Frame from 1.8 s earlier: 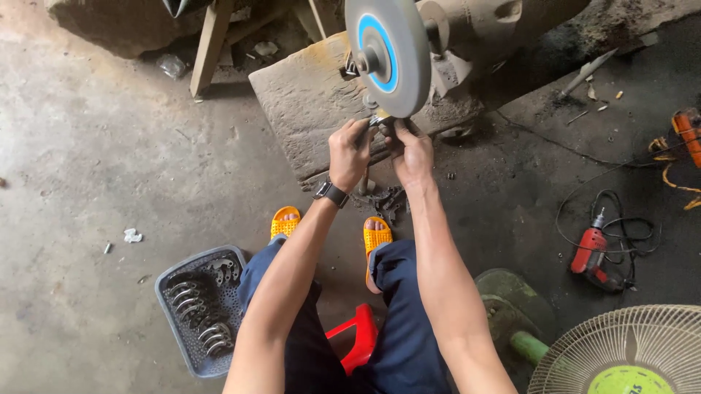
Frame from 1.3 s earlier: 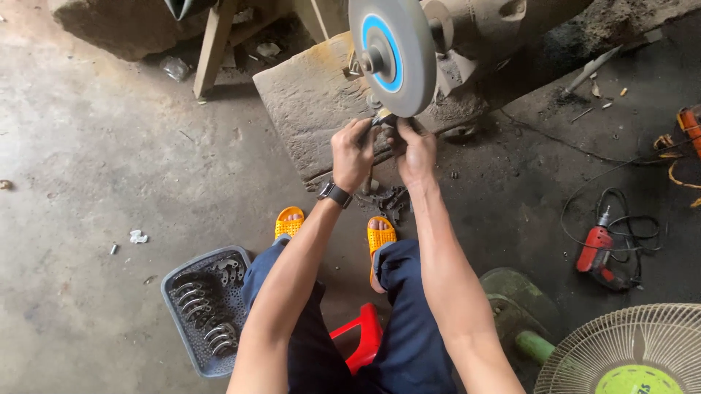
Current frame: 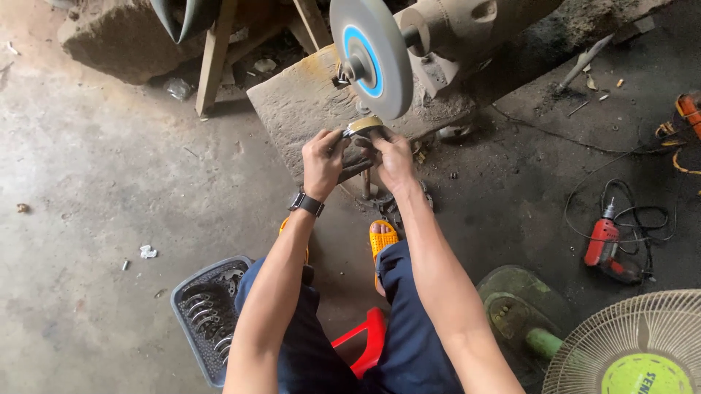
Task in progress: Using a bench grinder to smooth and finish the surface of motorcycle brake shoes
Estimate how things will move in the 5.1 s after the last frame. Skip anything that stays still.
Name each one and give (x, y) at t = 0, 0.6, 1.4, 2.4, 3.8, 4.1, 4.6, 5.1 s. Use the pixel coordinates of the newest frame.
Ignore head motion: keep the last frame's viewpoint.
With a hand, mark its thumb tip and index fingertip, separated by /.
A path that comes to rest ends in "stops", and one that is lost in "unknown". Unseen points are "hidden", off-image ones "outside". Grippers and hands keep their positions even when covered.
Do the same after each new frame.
curved brake shoe with tan lining: (363, 126) (392, 125) (368, 132) (372, 139) outside outside (172, 314) (176, 308)
left hand: (346, 138)/(346, 136) (376, 128)/(380, 130) (348, 145)/(350, 145) (353, 156)/(353, 154) (130, 388)/(127, 379) (183, 393)/outside (194, 307)/(193, 311) (199, 304)/(196, 309)
right hand: (371, 131)/(369, 126) (404, 123)/(398, 128) (373, 131)/(369, 131) (375, 139)/(374, 132) (375, 235)/(372, 231) (388, 217)/(390, 217) (398, 203)/(396, 206) (397, 204)/(395, 207)

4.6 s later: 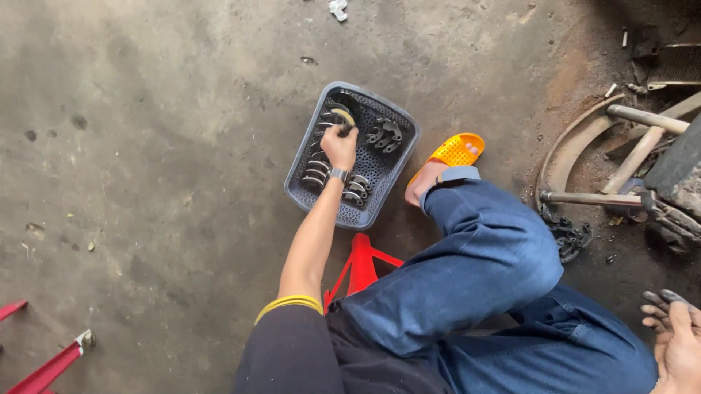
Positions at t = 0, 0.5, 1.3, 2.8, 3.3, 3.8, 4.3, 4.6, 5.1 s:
curved brake shoe with tan lining: (343, 118) (352, 120) (322, 144) (333, 102) (340, 110) stops
curved brake shoe with tan lining: hidden hidden hidden hidden hidden hidden hidden (587, 270) outside
left hand: (355, 129)/(348, 129) (362, 131)/(354, 133) (334, 147)/(327, 148) (348, 107)/(342, 111) (442, 147)/(440, 144) outside (694, 344)/outside (694, 339)/(689, 313) outside
right hand: (674, 301)/(662, 296) (671, 300)/(658, 294) (669, 295)/(657, 290) (659, 296)/(646, 292) (700, 319)/(690, 313) (558, 329)/(551, 329) (562, 273)/(560, 277) (572, 272)/(574, 274) outside

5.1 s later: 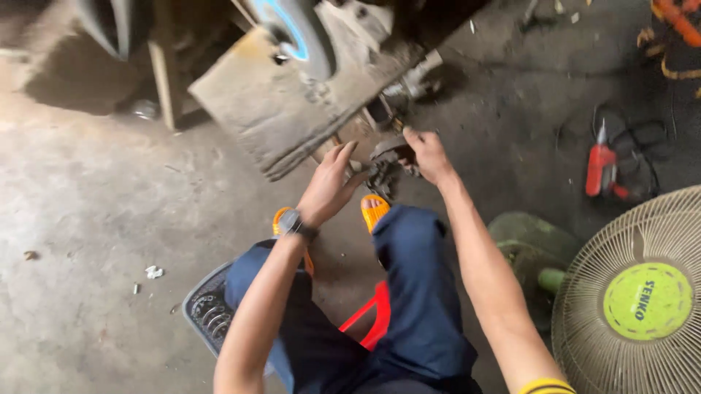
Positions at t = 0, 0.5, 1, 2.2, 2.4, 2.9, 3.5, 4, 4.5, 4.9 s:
curved brake shoe with tan lining: (391, 147) (325, 108) (309, 92) (313, 94) (314, 94) (306, 92) (311, 92) (316, 93) (297, 93) (310, 95)
left hand: (367, 175)/(355, 141) (309, 124)/(310, 129) (299, 102)/(299, 107) (304, 97)/(302, 95) (305, 97)/(303, 96) (300, 104)/(299, 109) (306, 102)/(306, 104) (308, 97)/(307, 97) (288, 107)/(287, 107) (302, 102)/(301, 106)
right hand: (406, 131)/(402, 148) (328, 111)/(331, 108) (319, 89)/(319, 87) (325, 88)/(326, 86) (327, 89)/(328, 87) (317, 88)/(318, 87) (323, 85)/(322, 84) (329, 86)/(330, 86) (307, 93)/(307, 92) (321, 91)/(322, 89)

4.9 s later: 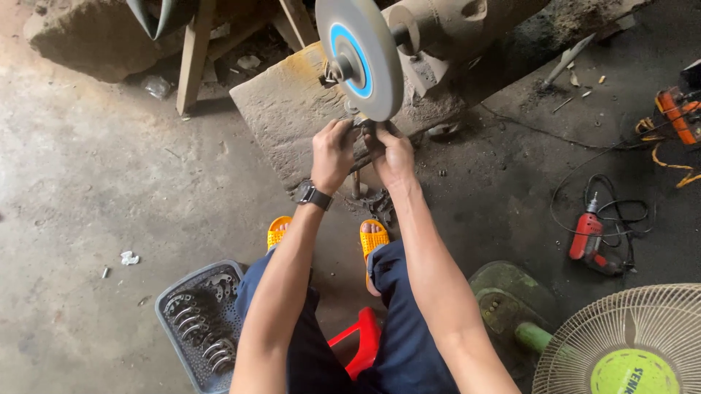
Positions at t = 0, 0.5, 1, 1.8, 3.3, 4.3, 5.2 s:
curved brake shoe with tan lining: (365, 121) (363, 120) (346, 124) (349, 117) (349, 119) (354, 117) (347, 117)
left hand: (356, 128)/(355, 131) (355, 123)/(355, 125) (333, 141)/(328, 145) (340, 133)/(336, 141) (341, 139)/(340, 145) (347, 134)/(345, 138) (338, 139)/(337, 147)
right hand: (375, 120)/(375, 118) (376, 117)/(376, 116) (351, 125)/(351, 122) (360, 118)/(358, 121) (357, 118)/(354, 122) (365, 116)/(364, 117) (353, 118)/(351, 121)

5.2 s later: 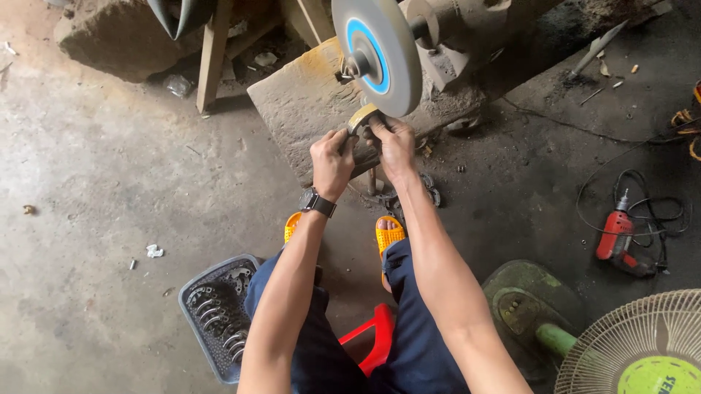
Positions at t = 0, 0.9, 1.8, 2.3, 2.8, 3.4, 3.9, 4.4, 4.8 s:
left hand: (354, 137)/(353, 145) (342, 135)/(341, 141) (350, 135)/(347, 141) (351, 140)/(352, 138) (352, 136)/(349, 143) (340, 142)/(340, 139) (356, 132)/(353, 138) (346, 132)/(343, 139) (353, 142)/(349, 147)
right hand: (370, 116)/(367, 119) (359, 116)/(356, 115) (366, 115)/(364, 117) (371, 115)/(374, 109) (371, 120)/(372, 119) (359, 127)/(357, 122) (374, 117)/(374, 118) (366, 120)/(364, 120) (372, 121)/(368, 120)

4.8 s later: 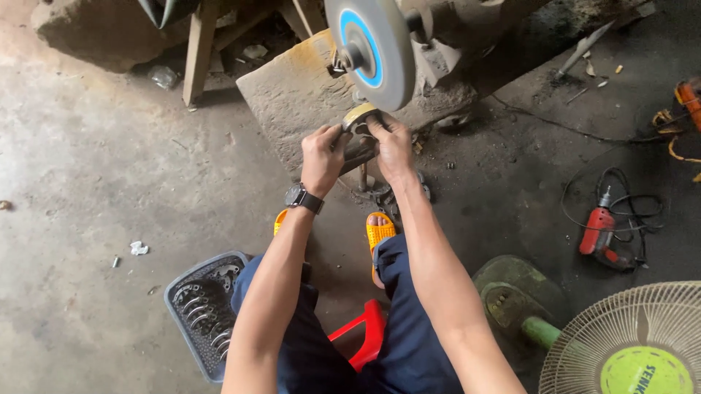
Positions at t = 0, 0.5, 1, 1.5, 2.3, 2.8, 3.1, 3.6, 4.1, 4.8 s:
curved brake shoe with tan lining: (360, 114) (360, 108) (355, 106) (358, 112) (345, 109) (361, 109) (358, 109) (351, 109) (374, 118) (385, 115)
left hand: (348, 134)/(345, 139) (351, 124)/(348, 131) (347, 124)/(346, 128) (351, 131)/(348, 139) (332, 130)/(330, 136) (353, 124)/(351, 129) (346, 126)/(345, 128) (339, 126)/(337, 129) (368, 122)/(365, 124) (383, 112)/(382, 116)
right hand: (368, 113)/(364, 112) (371, 111)/(366, 110) (367, 108)/(360, 110) (366, 109)/(364, 113) (351, 113)/(347, 110) (373, 111)/(370, 111) (367, 112)/(362, 110) (360, 113)/(357, 113) (391, 111)/(390, 110) (402, 105)/(401, 105)

